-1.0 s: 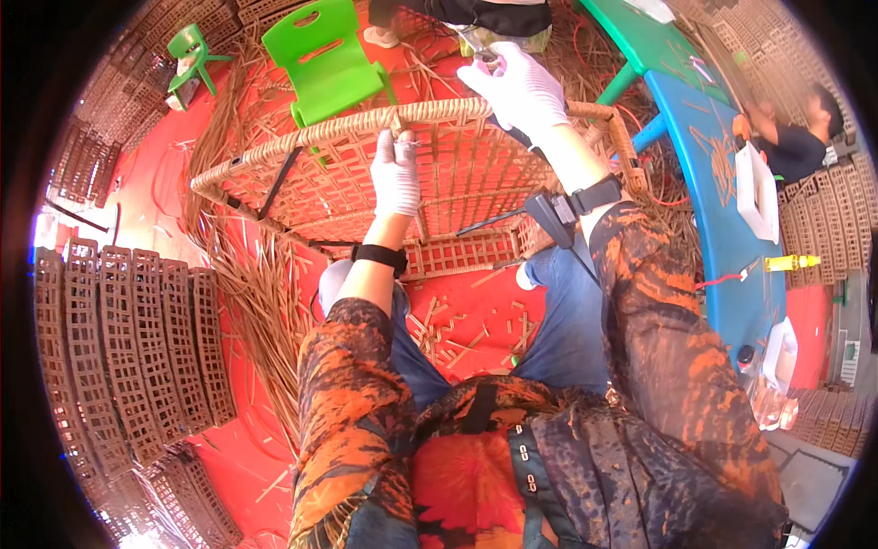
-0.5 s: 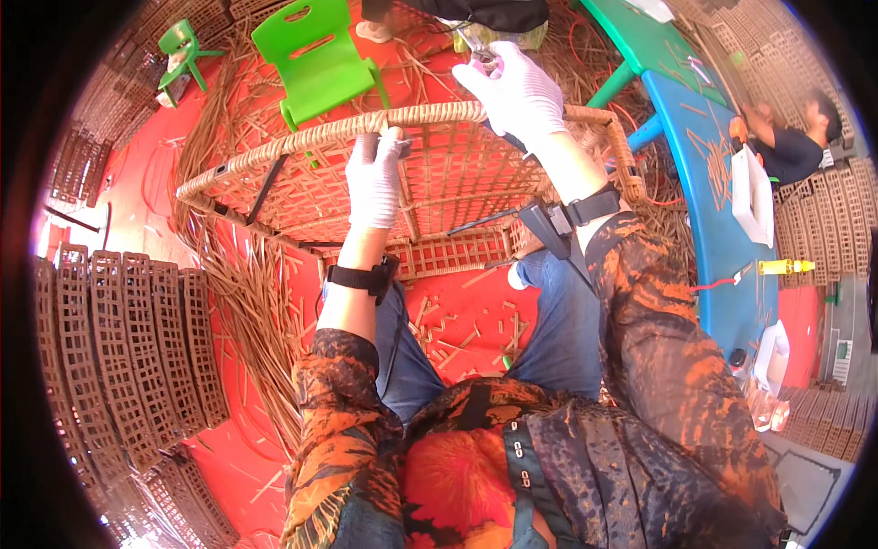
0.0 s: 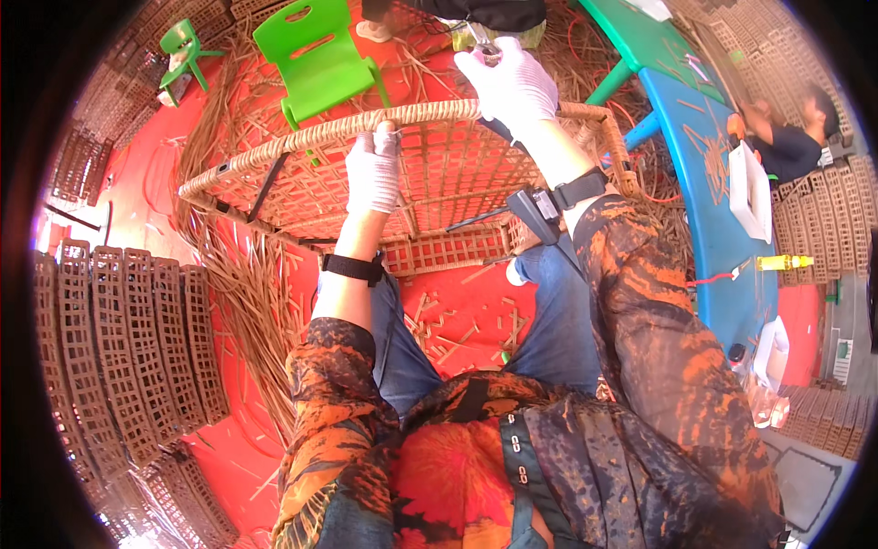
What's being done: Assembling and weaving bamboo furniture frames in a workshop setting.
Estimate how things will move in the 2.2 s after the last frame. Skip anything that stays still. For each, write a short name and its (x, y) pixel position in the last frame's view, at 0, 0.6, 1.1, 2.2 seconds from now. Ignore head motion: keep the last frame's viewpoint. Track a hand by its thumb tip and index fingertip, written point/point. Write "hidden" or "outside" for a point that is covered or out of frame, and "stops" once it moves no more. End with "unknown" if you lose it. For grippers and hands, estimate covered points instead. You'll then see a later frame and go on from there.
tan weaving strip: (383, 130) (384, 137) (388, 157) (370, 144)
left hand: (385, 125)/(390, 141) (389, 144)/(389, 153) (395, 174)/(398, 179) (384, 155)/(386, 155)
right hand: (463, 60)/(497, 52) (471, 47)/(499, 51) stops

